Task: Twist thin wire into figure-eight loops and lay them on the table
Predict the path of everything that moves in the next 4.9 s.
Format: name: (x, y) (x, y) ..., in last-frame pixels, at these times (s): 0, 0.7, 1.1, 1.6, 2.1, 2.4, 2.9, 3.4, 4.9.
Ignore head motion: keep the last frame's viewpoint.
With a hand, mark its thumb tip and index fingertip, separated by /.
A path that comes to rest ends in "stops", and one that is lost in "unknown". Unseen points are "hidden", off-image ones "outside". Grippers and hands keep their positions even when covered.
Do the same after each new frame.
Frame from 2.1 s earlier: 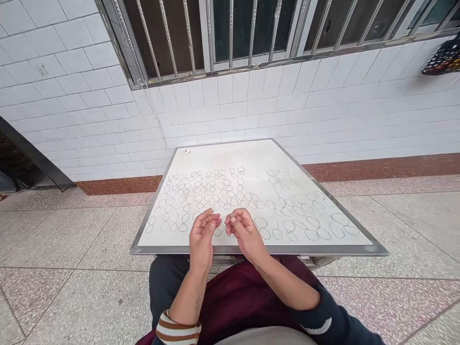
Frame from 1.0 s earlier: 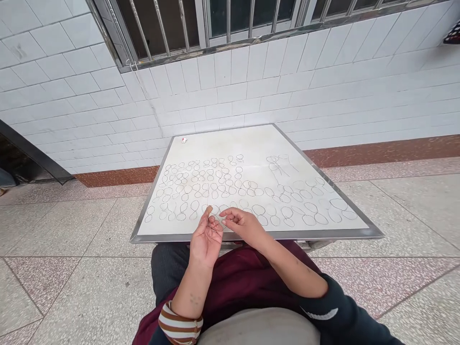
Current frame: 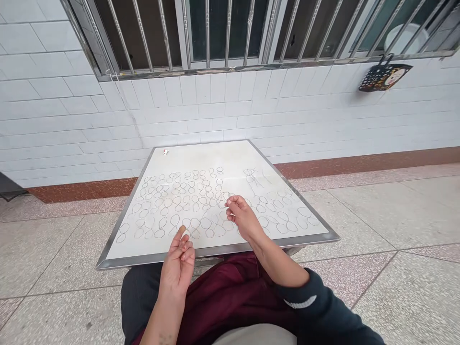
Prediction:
thin wire strand: (190, 240) (198, 241) (198, 240) (194, 248) (193, 253) (193, 257) (195, 261) (192, 256) (185, 261)
thin wire strand: (226, 203) (250, 171) hidden hidden hidden hidden hidden hidden hidden
left hand: (188, 246)/(180, 226) (187, 250)/(182, 232) (191, 242)/(185, 229) (183, 245)/(181, 231) (191, 257)/(182, 236) (187, 255)/(172, 235) (193, 253)/(181, 235) (187, 252)/(179, 239) (173, 254)/(160, 240)
right hand: (228, 199)/(228, 202) (242, 175)/(243, 172) (206, 231)/(202, 230) (201, 242)/(200, 244) (200, 241)/(201, 245) (199, 247)/(200, 250) (198, 251)/(195, 252) (199, 250)/(194, 250) (198, 260)/(195, 260)

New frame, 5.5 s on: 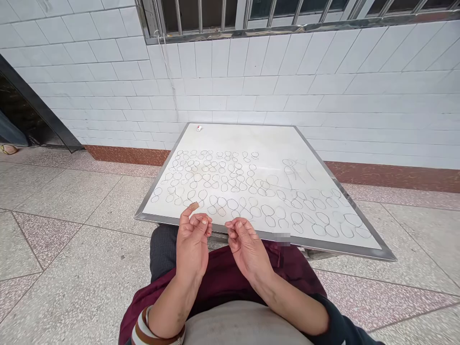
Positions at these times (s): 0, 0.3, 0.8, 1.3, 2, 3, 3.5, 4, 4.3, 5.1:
thin wire strand: (218, 225) (230, 235) (232, 245) (232, 245) (230, 241) (226, 241) (226, 240) (225, 244) (229, 249) (223, 247)
left hand: (208, 218)/(198, 204) (220, 230)/(210, 210) (225, 241)/(215, 214) (228, 242)/(220, 217) (229, 242)/(223, 220) (225, 237)/(217, 220) (221, 236)/(214, 217) (221, 237)/(214, 216) (224, 242)/(219, 220) (220, 240)/(219, 217)
right hand: (236, 221)/(234, 222) (241, 215)/(234, 201) (240, 235)/(223, 235) (242, 235)/(225, 238) (233, 233)/(231, 236) (225, 235)/(229, 237) (229, 235)/(224, 228) (230, 238)/(220, 233) (228, 239)/(224, 241) (227, 239)/(223, 239)

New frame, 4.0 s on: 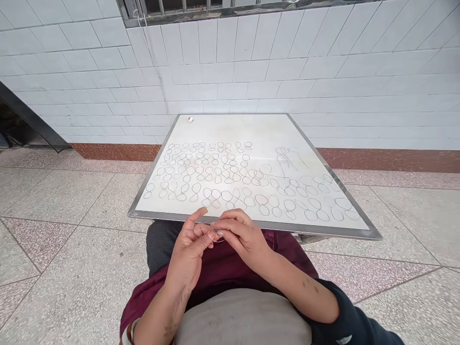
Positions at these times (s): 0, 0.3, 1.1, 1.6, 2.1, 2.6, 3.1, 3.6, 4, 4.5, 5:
thin wire strand: (218, 237) (222, 241) (217, 240) (215, 235) (218, 219) (221, 221) (222, 224) (222, 229) (221, 228) (218, 227) (217, 227)
left hand: (214, 230)/(207, 210) (218, 235)/(212, 213) (214, 233)/(212, 210) (213, 231)/(224, 205) (212, 208)/(214, 188) (214, 216)/(213, 207) (216, 219)/(216, 210) (218, 222)/(216, 211) (219, 224)/(215, 212) (215, 221)/(210, 212) (215, 220)/(212, 209)
right hand: (223, 231)/(213, 226) (221, 231)/(217, 234) (221, 232)/(217, 232) (221, 230)/(218, 233) (225, 221)/(225, 223) (227, 220)/(227, 223) (227, 219)/(228, 221) (224, 220)/(225, 224) (223, 221)/(225, 225) (222, 224)/(221, 224) (226, 224)/(217, 225)

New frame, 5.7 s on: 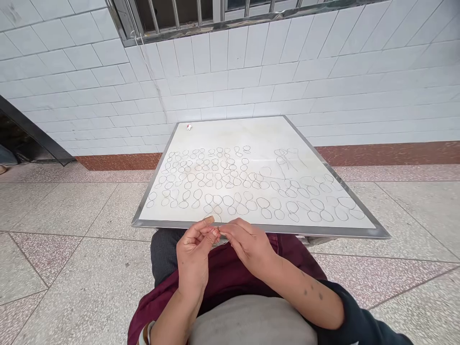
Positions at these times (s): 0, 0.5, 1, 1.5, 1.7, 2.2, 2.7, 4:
thin wire strand: (221, 236) (223, 239) (230, 252) (231, 249) (234, 251) (241, 256) (236, 258) (227, 259)
left hand: (217, 230)/(212, 219) (218, 231)/(210, 214) (227, 238)/(219, 217) (228, 237)/(219, 214) (231, 238)/(219, 214) (235, 243)/(215, 212) (234, 246)/(211, 214) (224, 246)/(205, 218)
right hand: (228, 233)/(218, 232) (225, 229)/(224, 229) (227, 234)/(227, 234) (228, 228)/(229, 231) (232, 232)/(221, 221) (235, 233)/(215, 228) (228, 239)/(213, 233) (224, 247)/(202, 239)

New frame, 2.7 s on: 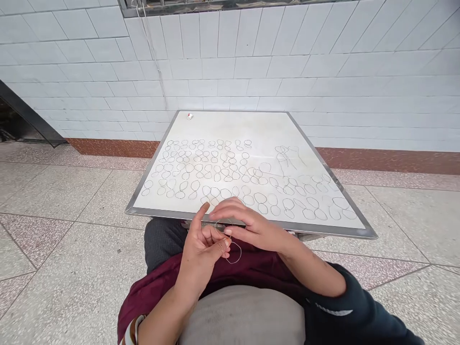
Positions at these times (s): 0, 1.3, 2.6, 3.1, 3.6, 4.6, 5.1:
thin wire strand: (232, 249) (222, 250) (215, 244) (213, 239) (203, 233) stops
left hand: (231, 238)/(208, 205) (220, 237)/(201, 209) (213, 235)/(195, 205) (208, 230)/(188, 204) (196, 224)/(180, 205) (197, 225)/(181, 205) (199, 226)/(185, 206)
right hand: (226, 231)/(211, 224) (220, 239)/(198, 229) (203, 221)/(201, 228) (208, 223)/(207, 223) (207, 225)/(206, 227) (205, 228)/(202, 233) (208, 228)/(204, 233)

